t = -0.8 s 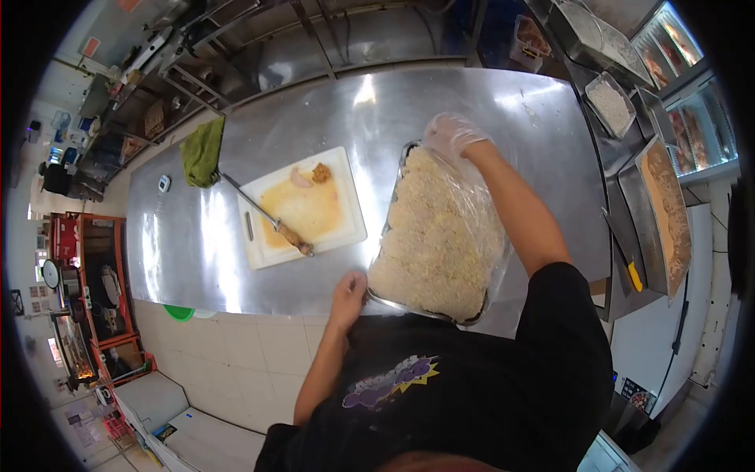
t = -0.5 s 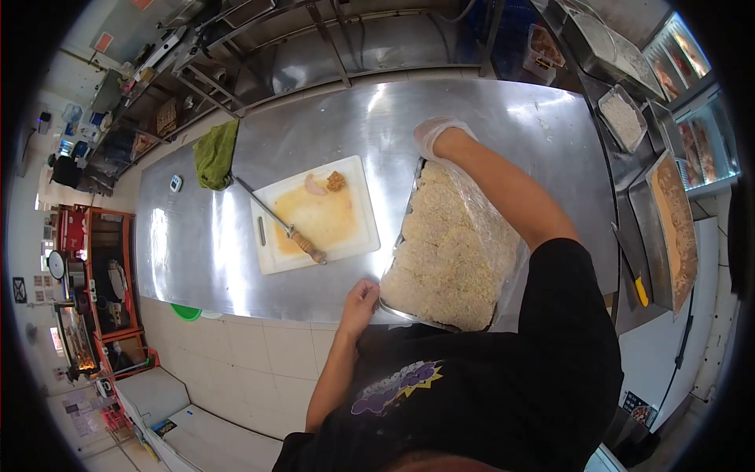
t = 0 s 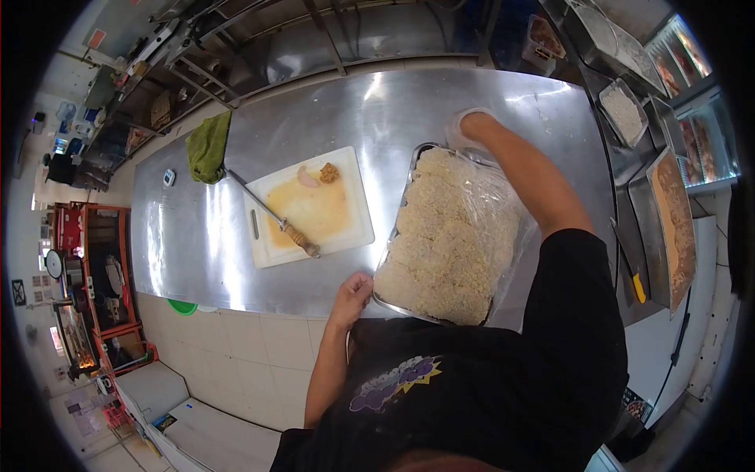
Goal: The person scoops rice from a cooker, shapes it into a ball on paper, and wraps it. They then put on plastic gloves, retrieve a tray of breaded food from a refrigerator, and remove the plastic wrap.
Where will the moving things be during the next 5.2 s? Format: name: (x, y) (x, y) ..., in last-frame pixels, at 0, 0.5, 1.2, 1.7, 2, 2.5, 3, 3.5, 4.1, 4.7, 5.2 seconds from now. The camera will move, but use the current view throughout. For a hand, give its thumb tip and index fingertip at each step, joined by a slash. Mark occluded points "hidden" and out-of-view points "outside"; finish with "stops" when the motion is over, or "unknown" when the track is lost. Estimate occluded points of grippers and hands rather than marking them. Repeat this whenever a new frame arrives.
metal tray of breaded food: (448, 238) (448, 240) (448, 239) (450, 240) (451, 241) (451, 237) (450, 220) (452, 190) (433, 181) stops
clear plastic wrap: (490, 206) (499, 211) (514, 208) (512, 214) (511, 212) (528, 203) (542, 199) (537, 210) stops
left hand: (372, 280)/(373, 286) (373, 279)/(373, 285) (373, 279)/(374, 285) (372, 279)/(374, 287) (372, 279)/(374, 287) (371, 301)/(382, 300) (357, 251)/(366, 244) (352, 164)/(360, 166) (187, 398)/(180, 387) (131, 368)/(131, 370) (103, 315)/(105, 317)
right hand: (458, 143)/(462, 137) (470, 157)/(482, 151) (518, 159)/(528, 160) (515, 202)/(527, 205) (513, 195)/(521, 199) (543, 187)/(547, 186) (560, 193)/(560, 198) (564, 240)/(577, 251) (152, 338)/(162, 326) (113, 346)/(120, 340) (89, 298)/(95, 291)

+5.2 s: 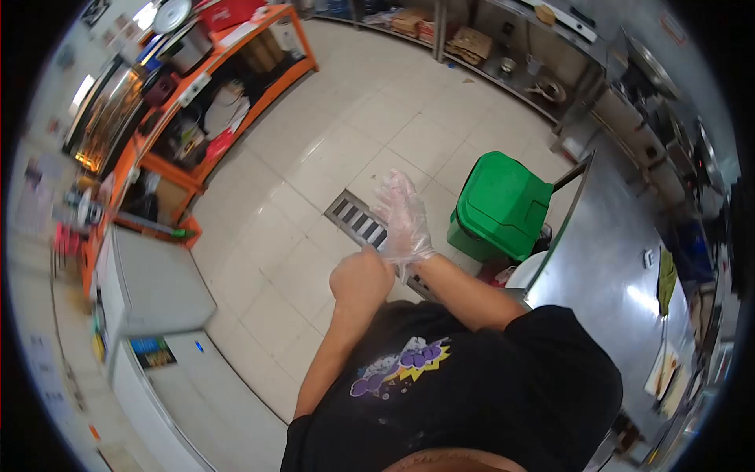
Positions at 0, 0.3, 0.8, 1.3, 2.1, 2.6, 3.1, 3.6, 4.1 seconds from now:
metal tray of breaded food: (676, 388) (676, 388) (676, 388) (676, 388) (676, 388) (676, 388) (677, 391) (687, 370) (692, 354)
left hand: (385, 260)/(372, 265) (430, 132)/(413, 140) (523, 60)/(515, 66) (560, 88)/(550, 91) (678, 237)/(675, 238) (704, 316)/(703, 317) (686, 382)/(685, 381) (691, 374)/(692, 371) (691, 372)/(690, 370)
right hand: (400, 181)/(394, 173) (478, 92)/(478, 99) (559, 74)/(558, 83) (631, 126)/(628, 130) (703, 266)/(699, 267) (697, 332)/(694, 332) (674, 377)/(668, 375) (689, 347)/(684, 341) (695, 324)/(691, 321)

